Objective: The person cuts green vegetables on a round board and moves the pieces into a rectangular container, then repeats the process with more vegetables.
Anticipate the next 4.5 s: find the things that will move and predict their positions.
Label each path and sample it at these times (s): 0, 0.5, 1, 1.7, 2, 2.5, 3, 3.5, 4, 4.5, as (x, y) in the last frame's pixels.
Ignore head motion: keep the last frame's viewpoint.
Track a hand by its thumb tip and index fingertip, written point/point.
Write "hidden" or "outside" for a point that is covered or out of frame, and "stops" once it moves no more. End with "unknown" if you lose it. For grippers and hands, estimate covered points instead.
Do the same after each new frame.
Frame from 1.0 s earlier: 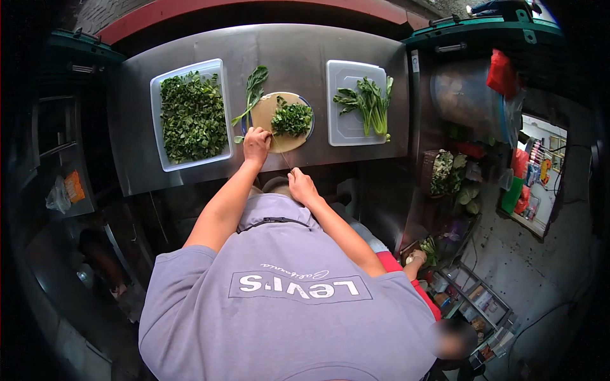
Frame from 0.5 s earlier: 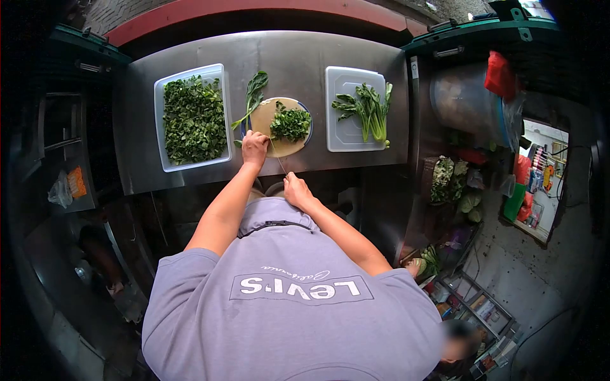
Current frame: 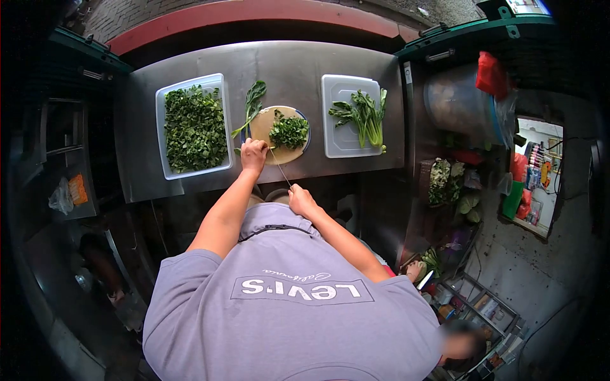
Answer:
left hand: (267, 149)/(265, 148) (265, 153)/(265, 151) (266, 151)/(266, 148) (268, 151)/(266, 151) (268, 163)/(268, 147) (266, 169)/(267, 148) stops

